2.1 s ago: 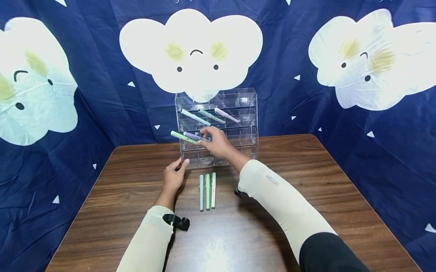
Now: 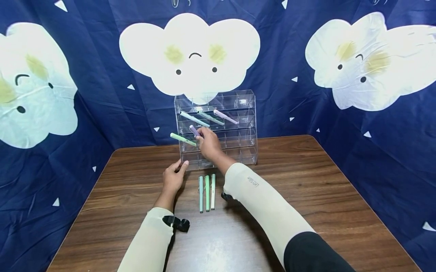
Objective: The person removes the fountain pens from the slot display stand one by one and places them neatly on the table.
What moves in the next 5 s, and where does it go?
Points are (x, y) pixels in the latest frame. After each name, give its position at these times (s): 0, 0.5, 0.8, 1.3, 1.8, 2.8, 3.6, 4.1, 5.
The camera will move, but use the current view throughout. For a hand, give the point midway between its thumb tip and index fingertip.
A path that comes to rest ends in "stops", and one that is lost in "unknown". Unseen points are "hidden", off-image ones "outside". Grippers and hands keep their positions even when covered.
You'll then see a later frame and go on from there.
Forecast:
purple fountain pen: (198, 136) (199, 133) (197, 129) (196, 128) (198, 149) (215, 175) (218, 187) (218, 188) (219, 191)
right hand: (190, 135) (191, 128) (190, 123) (188, 119) (190, 135) (206, 166) (210, 178) (211, 179) (210, 182)

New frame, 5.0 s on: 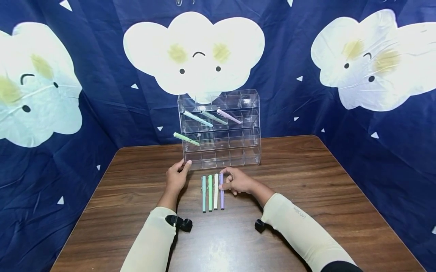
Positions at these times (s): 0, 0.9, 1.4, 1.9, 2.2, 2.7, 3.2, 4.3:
right hand: (213, 182) (213, 180) (213, 178) (212, 175) (209, 170) (198, 161) (190, 144) (181, 136)

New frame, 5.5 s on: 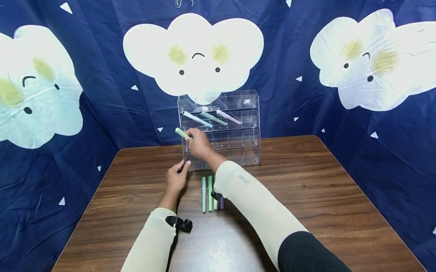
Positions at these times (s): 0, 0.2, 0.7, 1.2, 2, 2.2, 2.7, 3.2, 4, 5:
pale green fountain pen: (187, 138) (188, 134) (187, 129) (187, 134) (205, 155) (211, 161) (224, 172) (228, 182) (227, 190) (227, 191)
right hand: (179, 137) (179, 134) (178, 125) (180, 126) (196, 143) (202, 148) (217, 161) (220, 172) (220, 180) (218, 181)

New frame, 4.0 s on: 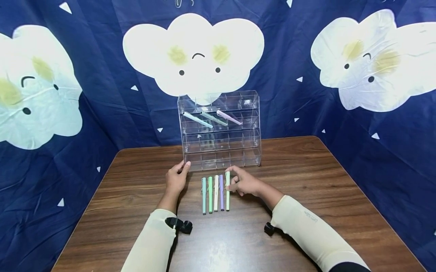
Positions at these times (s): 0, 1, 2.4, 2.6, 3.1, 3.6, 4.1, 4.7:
right hand: (220, 181) (218, 182) (225, 171) (225, 162) (220, 137) (224, 115) (222, 115) (217, 116)

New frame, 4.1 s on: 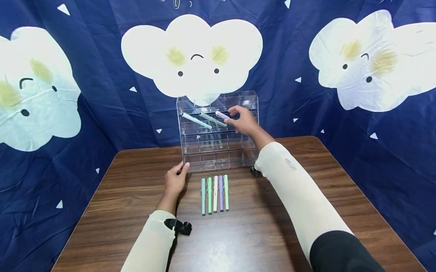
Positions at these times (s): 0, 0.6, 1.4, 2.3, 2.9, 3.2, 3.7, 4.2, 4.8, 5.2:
pale pink fountain pen: (228, 119) (228, 119) (229, 117) (228, 106) (228, 120) (229, 132) (229, 150) (233, 166) (234, 185) (234, 187)
right hand: (221, 115) (216, 117) (219, 114) (216, 97) (219, 107) (220, 116) (220, 137) (224, 154) (224, 174) (225, 177)

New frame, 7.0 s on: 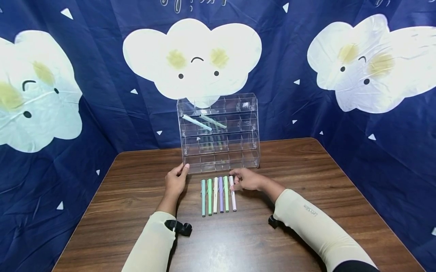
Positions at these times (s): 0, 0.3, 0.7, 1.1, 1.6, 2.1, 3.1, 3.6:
right hand: (224, 182) (225, 181) (225, 174) (222, 158) (213, 131) (208, 117) (202, 120) (202, 120)

